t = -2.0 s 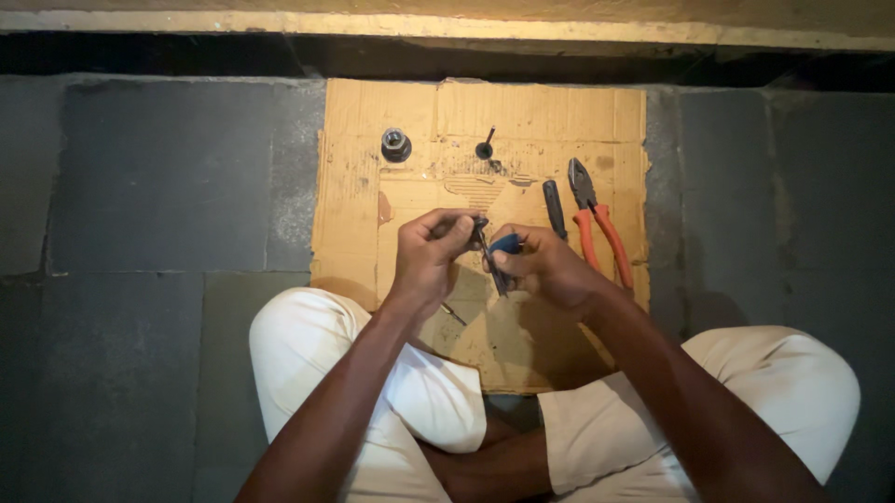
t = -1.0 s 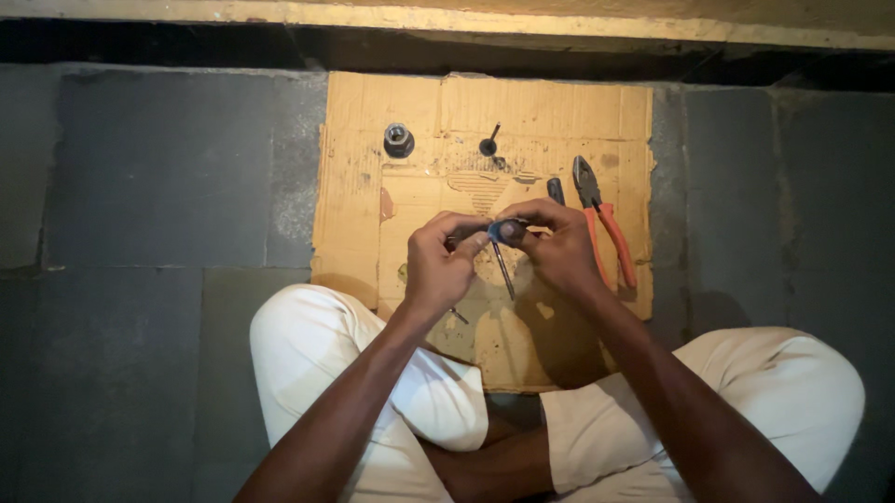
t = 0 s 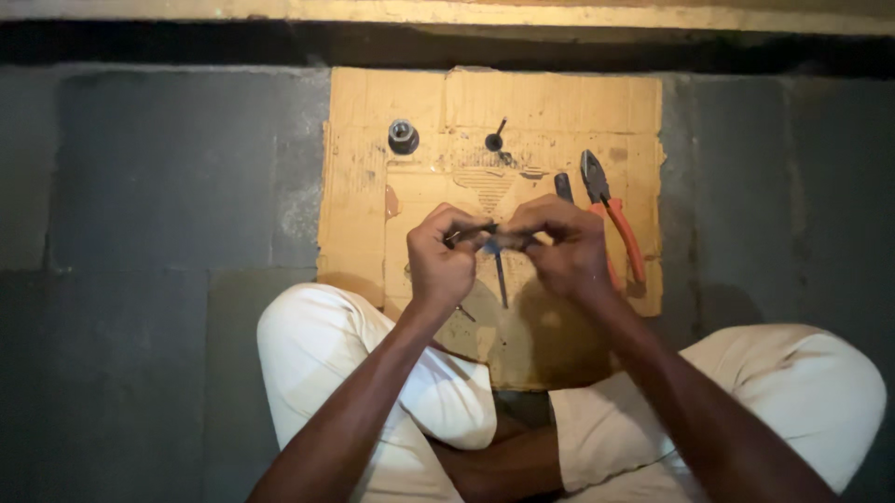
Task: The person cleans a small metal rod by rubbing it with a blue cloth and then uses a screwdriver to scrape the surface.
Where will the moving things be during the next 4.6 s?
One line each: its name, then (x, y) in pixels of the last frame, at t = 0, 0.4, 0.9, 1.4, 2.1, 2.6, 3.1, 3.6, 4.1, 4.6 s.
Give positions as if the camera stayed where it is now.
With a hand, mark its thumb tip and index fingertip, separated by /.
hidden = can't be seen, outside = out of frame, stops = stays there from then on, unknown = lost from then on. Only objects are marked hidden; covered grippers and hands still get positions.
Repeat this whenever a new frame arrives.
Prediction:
metal valve rod with round head: (498, 261) (500, 256) (504, 254) (508, 243) (494, 230) (506, 248) (512, 254) (513, 256) (491, 235) (503, 229)
blue abrasive cloth: (496, 243) (495, 232) (486, 235) (486, 229) (528, 215) (504, 217) (502, 223) (497, 223) (537, 202) (526, 221)
left hand: (479, 234)/(483, 226) (485, 234)/(483, 232) (482, 243)/(489, 239) (497, 240)/(496, 238) (481, 222)/(487, 219) (488, 230)/(489, 229) (492, 234)/(488, 238) (495, 230)/(487, 238) (487, 231)/(484, 220) (503, 241)/(493, 201)
right hand: (513, 244)/(513, 230) (512, 233)/(510, 218) (508, 237)/(507, 221) (520, 232)/(509, 216) (528, 210)/(531, 203) (504, 219)/(508, 211) (504, 225)/(507, 215) (512, 226)/(503, 216) (525, 203)/(529, 199) (513, 221)/(510, 216)

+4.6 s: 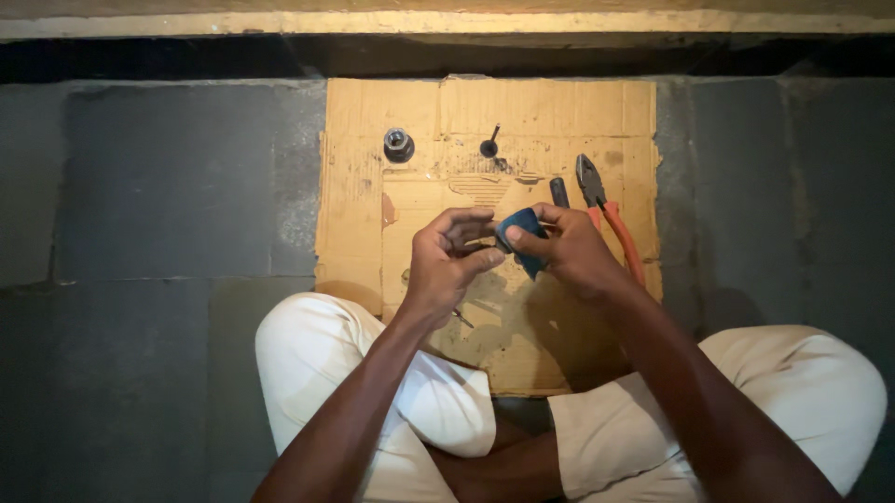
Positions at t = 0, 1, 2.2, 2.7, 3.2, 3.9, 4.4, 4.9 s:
metal valve rod with round head: (501, 243) (464, 217) (487, 206) (483, 216) stops
blue abrasive cloth: (522, 236) (540, 262) stops
orange-handled pliers: (601, 211) (601, 211) (594, 214) (557, 247) (569, 233) (571, 249) (571, 233) (561, 244)
left hand: (501, 254)/(491, 216) (474, 225)/(475, 218) (479, 211)/(486, 206) (473, 220)/(482, 206) (473, 224)/(486, 211) (479, 224)/(483, 215) (483, 222)/(478, 216) (489, 220)/(478, 221)
right hand: (511, 234)/(508, 230) (588, 216)/(599, 212) (579, 210)/(605, 199) (581, 263)/(570, 198) (594, 247)/(579, 183) (590, 271)/(580, 222) (587, 252)/(576, 187) (574, 261)/(567, 214)

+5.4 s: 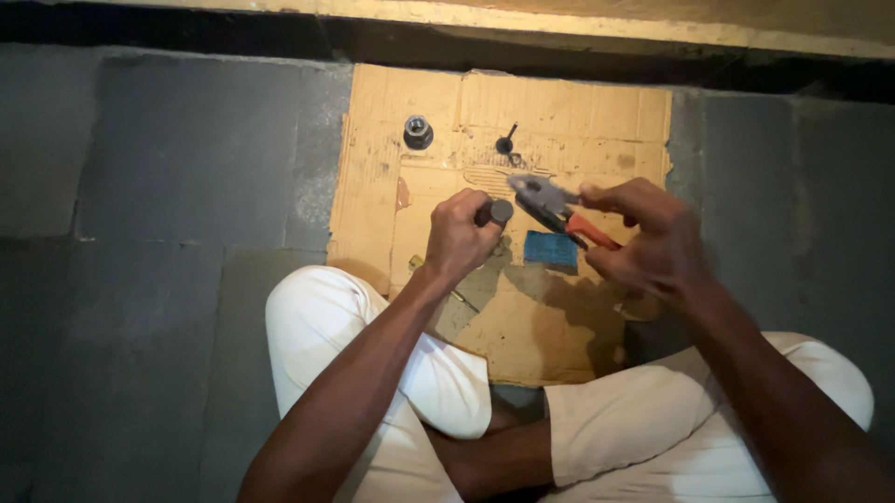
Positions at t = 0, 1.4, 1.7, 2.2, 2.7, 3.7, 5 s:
metal valve rod with round head: (498, 211) (494, 212) (494, 213) (490, 214) (495, 211) (503, 227) (508, 232)
orange-handled pliers: (572, 214) (565, 226) (564, 226) (559, 229) (563, 224) (590, 200) (604, 205)
black-handled screwdriver: (545, 217) (545, 217) (545, 217) (545, 217) (545, 217) (545, 217) (586, 162)
left hand: (500, 211)/(487, 215) (494, 215)/(493, 207) (500, 212)/(492, 211) (500, 216)/(495, 211) (502, 212)/(495, 205) (505, 229)/(506, 211) (507, 236)/(501, 231)
right hand: (587, 244)/(583, 191) (585, 259)/(574, 213) (579, 257)/(570, 213) (578, 261)/(568, 221) (574, 250)/(569, 208) (584, 211)/(586, 168) (561, 174)/(618, 128)

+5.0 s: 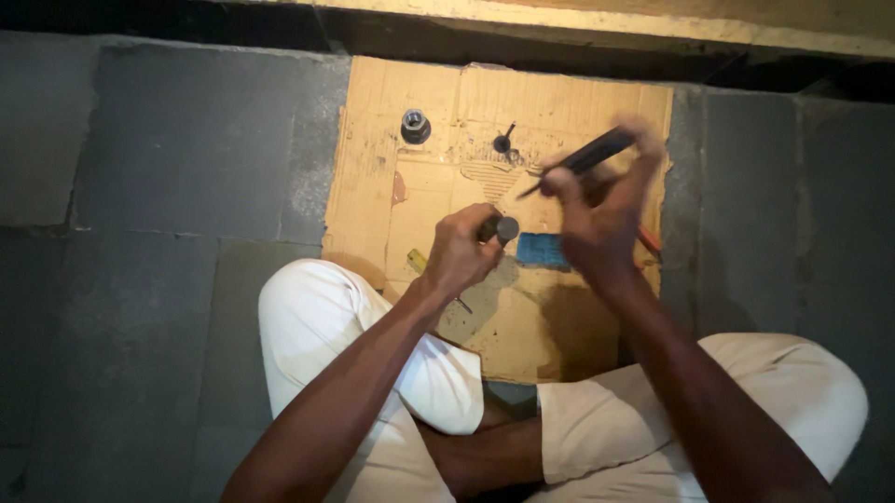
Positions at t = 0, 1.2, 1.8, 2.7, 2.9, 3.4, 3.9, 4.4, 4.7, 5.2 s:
metal valve rod with round head: (505, 228) (504, 229) (501, 242) (507, 243) (514, 233) (504, 254) (503, 262) (509, 271) (505, 271) (502, 261)
black-handled screwdriver: (582, 159) (542, 183) (527, 188) (587, 166) (576, 190) (577, 204) (594, 191) (553, 213) (558, 208) (568, 215)
left hand: (504, 231)/(498, 226) (507, 228)/(497, 231) (505, 236)/(498, 237) (504, 246)/(506, 233) (512, 241)/(519, 236) (525, 259)/(510, 263) (515, 268)/(508, 277) (522, 275)/(516, 281) (519, 275)/(512, 281) (518, 268)/(508, 278)
right hand: (557, 171)/(616, 123) (522, 197)/(550, 146) (524, 205)/(553, 149) (571, 175)/(608, 119) (582, 177)/(583, 146) (613, 144)/(602, 179) (662, 135)/(634, 178) (600, 152)/(591, 189) (605, 145)/(589, 189) (630, 150)/(602, 189)

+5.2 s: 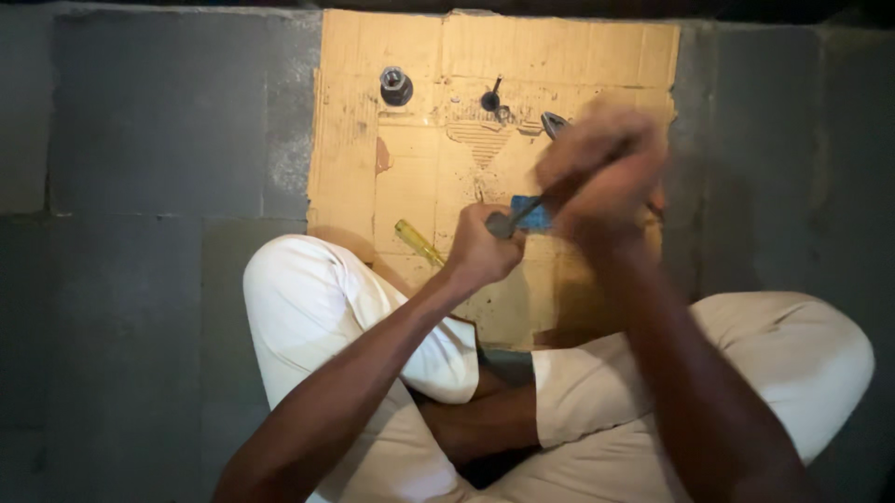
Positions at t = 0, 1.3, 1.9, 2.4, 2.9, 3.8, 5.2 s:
black-handled screwdriver: (566, 182) (529, 195) (544, 192) (514, 206) (544, 197) (535, 190) (515, 207)
left hand: (516, 233)/(505, 243) (506, 245)/(497, 248) (525, 256)/(527, 250) (528, 263)/(522, 257) (524, 256)/(515, 259) (511, 240)/(497, 244) (523, 251)/(516, 243)
right hand: (640, 100)/(606, 149) (529, 159)/(538, 204) (561, 152)/(556, 197) (498, 176)/(526, 205) (564, 162)/(566, 211) (545, 155)/(554, 197) (503, 168)/(532, 199)

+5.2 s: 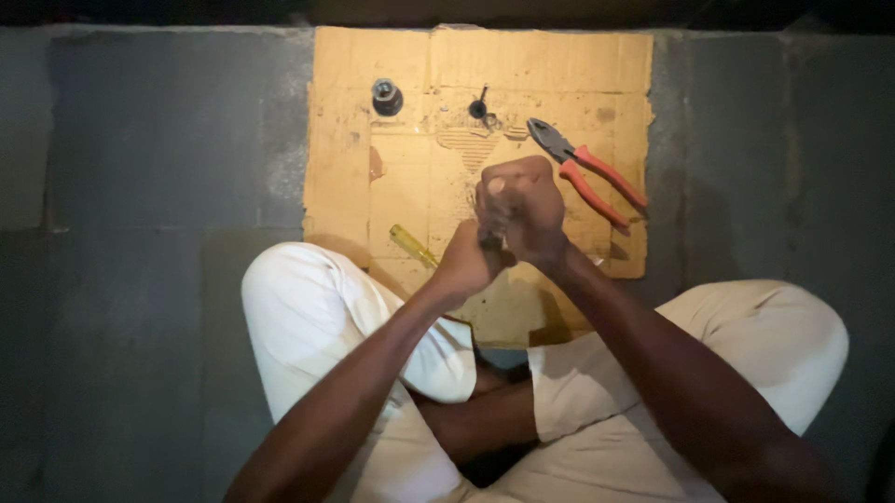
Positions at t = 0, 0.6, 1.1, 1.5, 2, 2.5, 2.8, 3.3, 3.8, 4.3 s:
metal valve rod with round head: (491, 243) (485, 232) (483, 233) (490, 232) (487, 243) (482, 231) (479, 228) (481, 240) (478, 235) (480, 228)
black-handled screwdriver: (503, 212) (519, 208) (534, 191) (559, 185) (508, 210) (533, 208) (542, 198) (544, 189) hidden hidden
left hand: (514, 257)/(506, 250) (515, 247)/(504, 253) (506, 245)/(486, 249) (512, 242)/(494, 254) (512, 255)/(490, 263) (500, 246)/(488, 249) (495, 244)/(482, 246) (501, 249)/(486, 252) (499, 243)/(481, 247) (505, 244)/(489, 240)
right hand: (490, 176)/(519, 205) (549, 158)/(562, 203) (535, 168)/(533, 196) (565, 160)/(574, 200) (496, 176)/(516, 208) (544, 183)/(555, 216) (543, 174)/(554, 213) (541, 157)/(535, 207) (557, 176)/(556, 167) (542, 198)/(543, 177)

